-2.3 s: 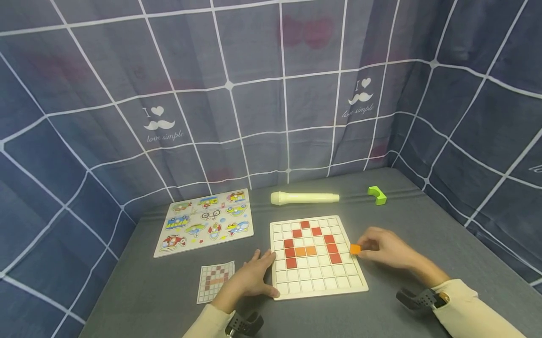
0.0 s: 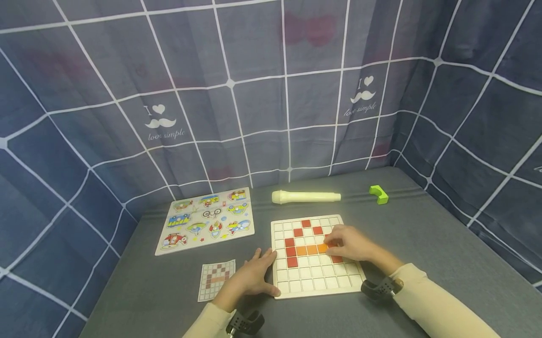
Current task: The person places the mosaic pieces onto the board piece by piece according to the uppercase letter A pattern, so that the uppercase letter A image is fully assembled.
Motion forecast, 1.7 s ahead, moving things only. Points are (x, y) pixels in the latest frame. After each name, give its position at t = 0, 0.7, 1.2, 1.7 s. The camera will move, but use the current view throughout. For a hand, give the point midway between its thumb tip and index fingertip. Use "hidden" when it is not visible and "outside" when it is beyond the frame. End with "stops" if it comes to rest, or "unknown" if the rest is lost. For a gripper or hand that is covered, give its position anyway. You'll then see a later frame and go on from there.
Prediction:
right hand: (325, 251) (324, 252) (326, 248) (347, 235)

